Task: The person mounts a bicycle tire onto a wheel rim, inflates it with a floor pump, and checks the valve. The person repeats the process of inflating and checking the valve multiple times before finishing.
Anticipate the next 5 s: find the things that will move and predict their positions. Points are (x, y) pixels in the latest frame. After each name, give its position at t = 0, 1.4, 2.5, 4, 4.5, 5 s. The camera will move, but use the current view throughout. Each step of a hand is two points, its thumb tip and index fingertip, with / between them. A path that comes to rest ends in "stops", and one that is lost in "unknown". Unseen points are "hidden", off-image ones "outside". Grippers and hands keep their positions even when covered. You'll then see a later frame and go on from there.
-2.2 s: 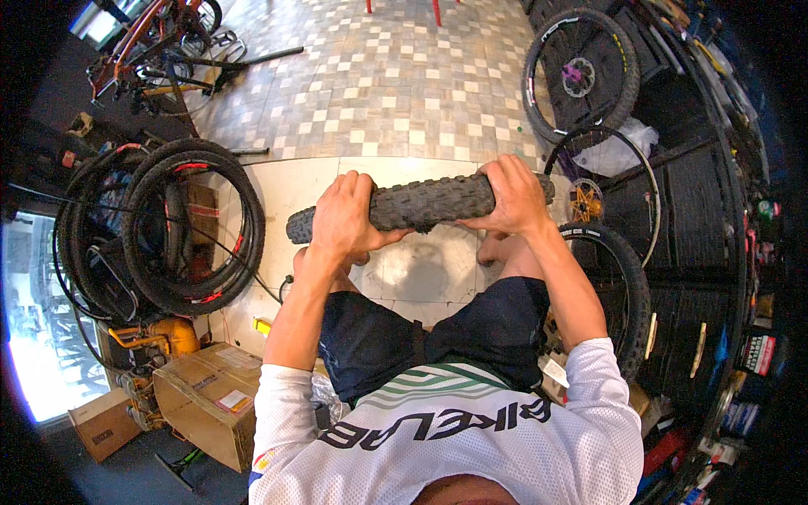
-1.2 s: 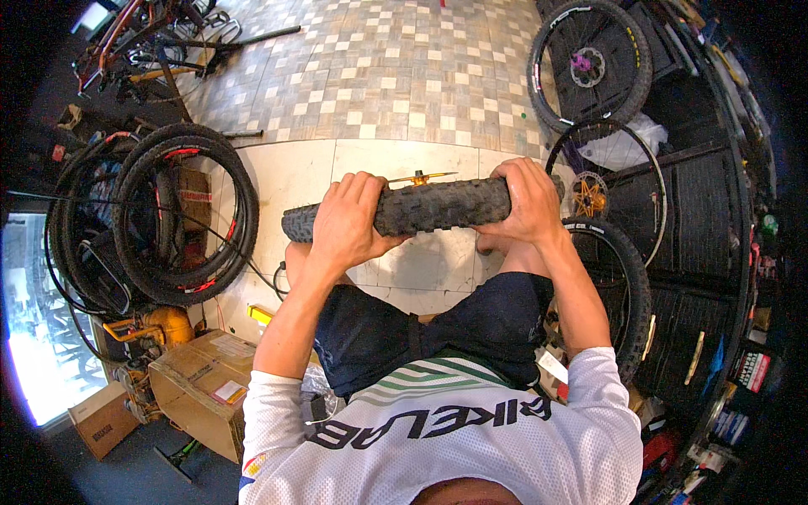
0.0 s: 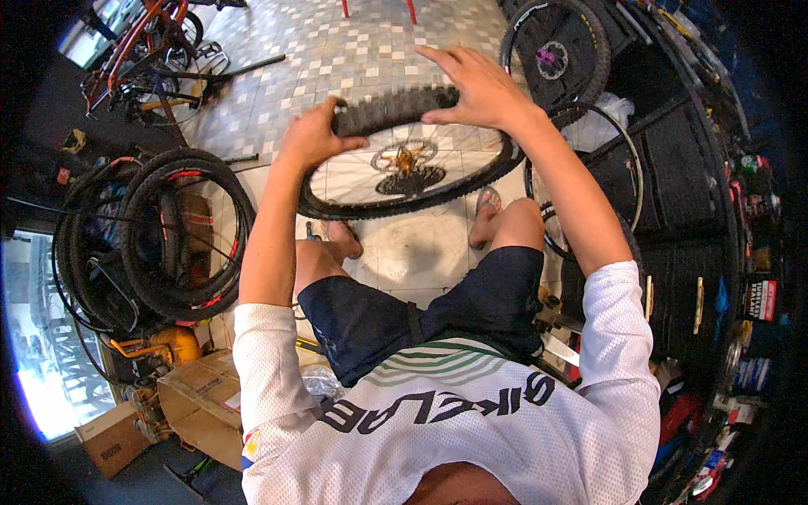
left hand: (367, 143)/(342, 101) (365, 166)/(331, 144) (367, 154)/(347, 120) (363, 156)/(341, 121) (401, 125)/(374, 65) (349, 159)/(326, 126)
right hand: (431, 117)/(422, 50) (467, 151)/(469, 100) (486, 143)/(489, 72) (503, 145)/(506, 103) (417, 102)/(413, 56) (494, 145)/(497, 93)

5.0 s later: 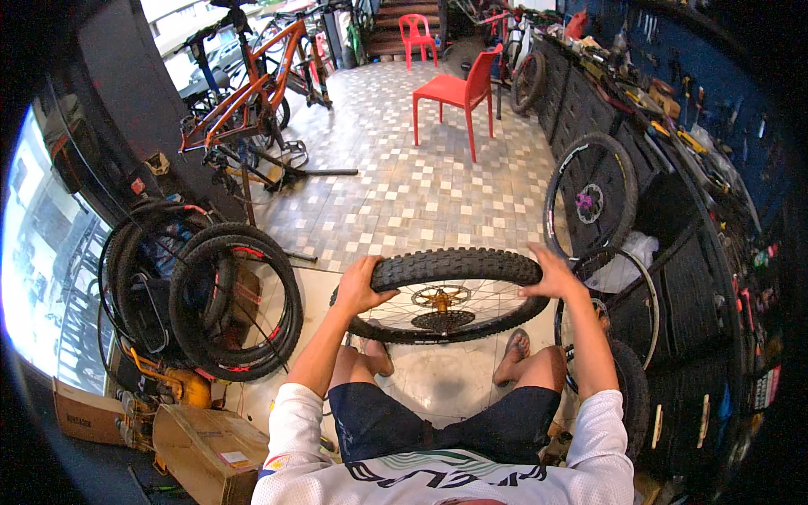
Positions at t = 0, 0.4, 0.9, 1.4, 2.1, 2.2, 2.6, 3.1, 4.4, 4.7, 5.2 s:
bicycle wheel with knobby tire and gold hub: (442, 298) (444, 273) (449, 287) (450, 292) (460, 280) (461, 276) (470, 279) (501, 284) (558, 205) (569, 198) (570, 211)
left hand: (399, 290)/(385, 258) (380, 274)/(358, 228) (423, 267)/(406, 236) (395, 287)/(382, 254) (417, 274)/(398, 245) (418, 277)/(401, 249) (459, 286)/(437, 260) (526, 330)/(506, 295) (495, 300)/(502, 304) (463, 333)/(468, 337) (458, 333)/(461, 336)
right hand: (522, 293)/(530, 245) (508, 252)/(504, 209) (506, 249)/(502, 194) (525, 261)/(526, 230) (503, 242)/(510, 206) (504, 251)/(511, 217) (510, 264)/(522, 237) (512, 262)/(551, 247) (574, 231)/(600, 222) (574, 233)/(603, 228) (588, 262)/(609, 255)

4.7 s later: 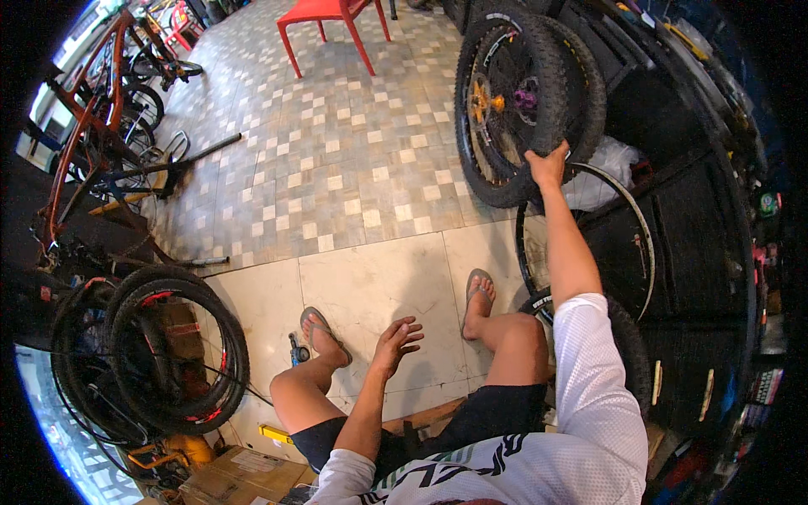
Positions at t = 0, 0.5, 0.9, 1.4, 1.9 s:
bicycle wheel with knobby tire and gold hub: (508, 106) (508, 118) (522, 115) (532, 141) (532, 141)
left hand: (405, 324)/(413, 319) (398, 329)/(405, 322) (375, 335)/(375, 323) (358, 371)/(356, 356) (381, 379)/(373, 365)
right hand: (522, 150)/(559, 138) (542, 177)/(568, 165) (546, 181)/(572, 165) (493, 276)/(501, 241) (428, 336)/(429, 316)

